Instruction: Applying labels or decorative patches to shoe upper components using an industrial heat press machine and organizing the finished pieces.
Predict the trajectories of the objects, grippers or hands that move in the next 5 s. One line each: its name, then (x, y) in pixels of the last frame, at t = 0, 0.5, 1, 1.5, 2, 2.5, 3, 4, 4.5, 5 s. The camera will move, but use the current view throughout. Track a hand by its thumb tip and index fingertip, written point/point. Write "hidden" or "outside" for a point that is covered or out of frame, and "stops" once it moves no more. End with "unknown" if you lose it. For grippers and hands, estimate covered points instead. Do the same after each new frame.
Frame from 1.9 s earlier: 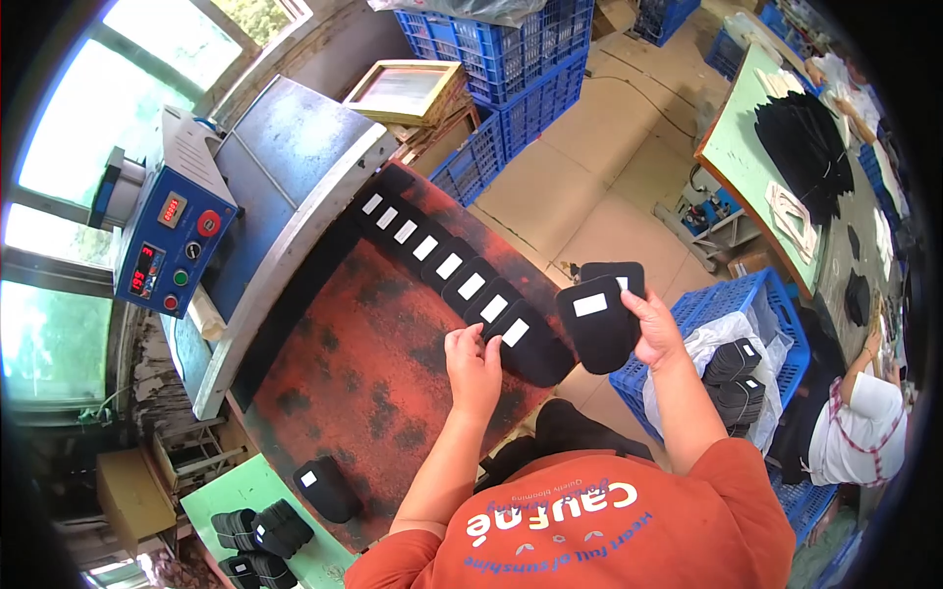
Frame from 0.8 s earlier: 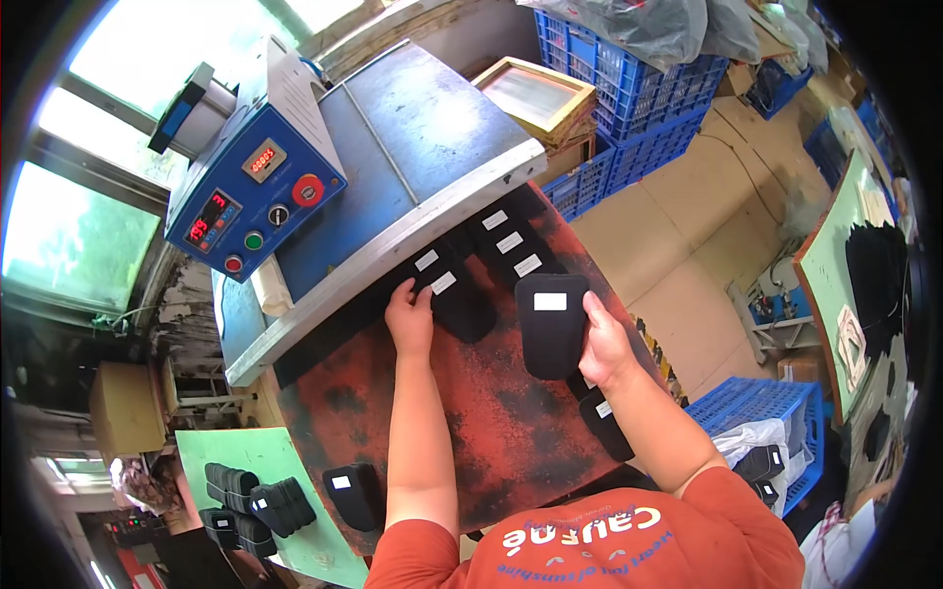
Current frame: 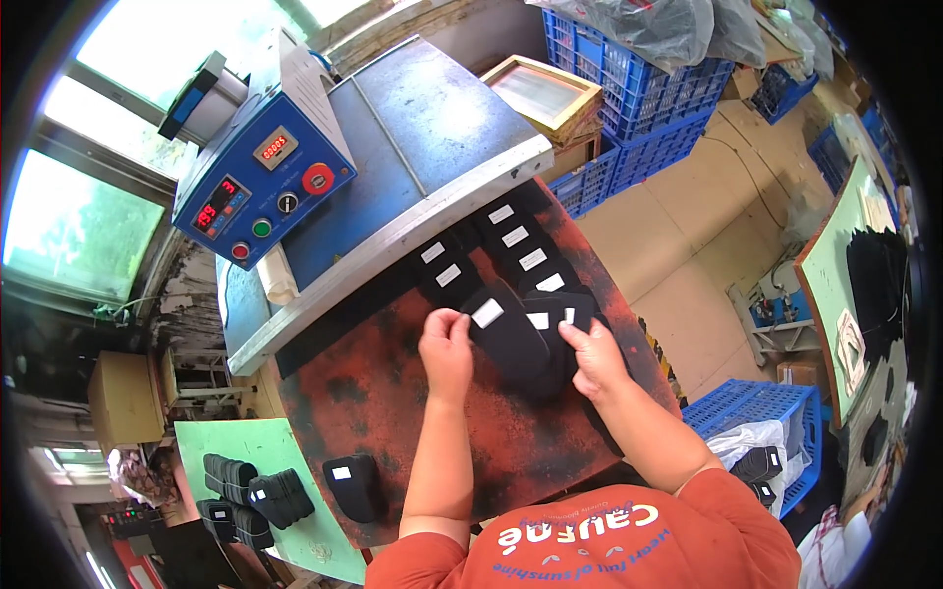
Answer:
stack of black labeled shoe tongues: (355, 487) (355, 487) (355, 487) (355, 487) (354, 485) (428, 487) (564, 466) (587, 438) (469, 403) (456, 385)
black shoe tongue with white label: (505, 331) (468, 308) stops
black shoe tongue with white label: hidden (515, 358) (485, 333) stops
black shoe tongue with white label: hidden hidden (520, 373) (509, 357) stops
black shoe tongue with white label: hidden hidden hidden hidden hidden hidden (510, 456) (542, 407) stops
black shoe tongue with white label: hidden hidden hidden hidden hidden hidden hidden (545, 435) (571, 437) (571, 437)
left hand: (465, 318)/(463, 320) (484, 341)/(478, 333) (490, 363)/(479, 353) (503, 381)/(491, 367) (343, 459)/(320, 457) (429, 488)/(385, 468) (491, 455)/(490, 450) (541, 449)/(527, 438) (368, 318)/(365, 325) (386, 337)/(374, 326)
right hand: (561, 324)/(559, 310) (581, 318)/(560, 313) (593, 323)/(576, 318) (561, 375)/(560, 353) (487, 476)/(481, 457) (446, 483)/(424, 462) (587, 458)/(557, 439) (613, 426)/(606, 396) (489, 389)/(482, 368) (475, 366)/(470, 349)

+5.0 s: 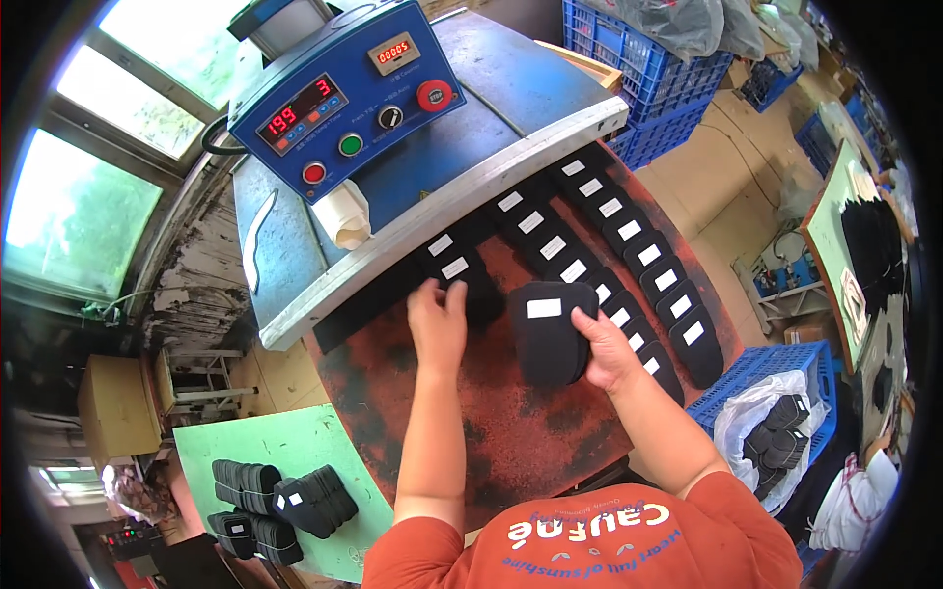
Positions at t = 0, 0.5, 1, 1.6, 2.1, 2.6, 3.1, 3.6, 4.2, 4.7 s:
stack of black labeled shoe tongues: (553, 333) (555, 340) (572, 353) (607, 350) (618, 375) hidden hidden hidden hidden hidden
black shoe tongue with white label: (470, 289) (460, 273) stops
black shoe tongue with white label: hidden (541, 346) (496, 323) stops
black shoe tongue with white label: hidden hidden (554, 361) (513, 348) stops
left hand: (460, 292)/(443, 282) (491, 321)/(476, 310) (513, 350)/(504, 340) (501, 380)/(489, 372) (509, 404)/(495, 395) (527, 426)/(508, 415) (554, 413)/(536, 376) (559, 412)/(539, 371) (546, 414)/(521, 376) (324, 493)/(285, 494)
right hand: (575, 309)/(560, 296) (569, 314)/(558, 301) (590, 317)/(572, 309) (630, 311)/(598, 314) (622, 338)/(601, 343) (575, 397)/(573, 375) (532, 350)/(539, 347) (542, 342)/(547, 344) (587, 337)/(591, 333) (641, 364)/(643, 362)

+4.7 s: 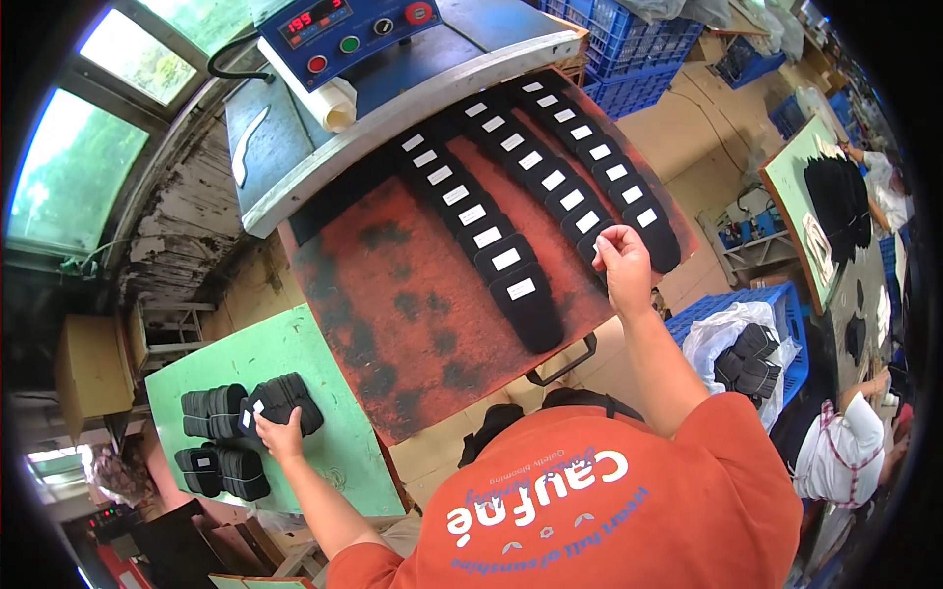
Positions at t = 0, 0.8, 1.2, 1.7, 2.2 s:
stack of black labeled shoe tongues: (280, 409) (338, 343) (408, 292) (471, 249) (465, 239)
left hand: (290, 410)/(251, 413) (363, 372)/(311, 348) (377, 302)/(372, 304) (374, 207)/(366, 209) (371, 217)/(359, 216)
right hand: (597, 240)/(599, 238) (354, 369)/(349, 311) (428, 288)/(420, 258) (483, 245)/(483, 225) (481, 229)/(477, 213)

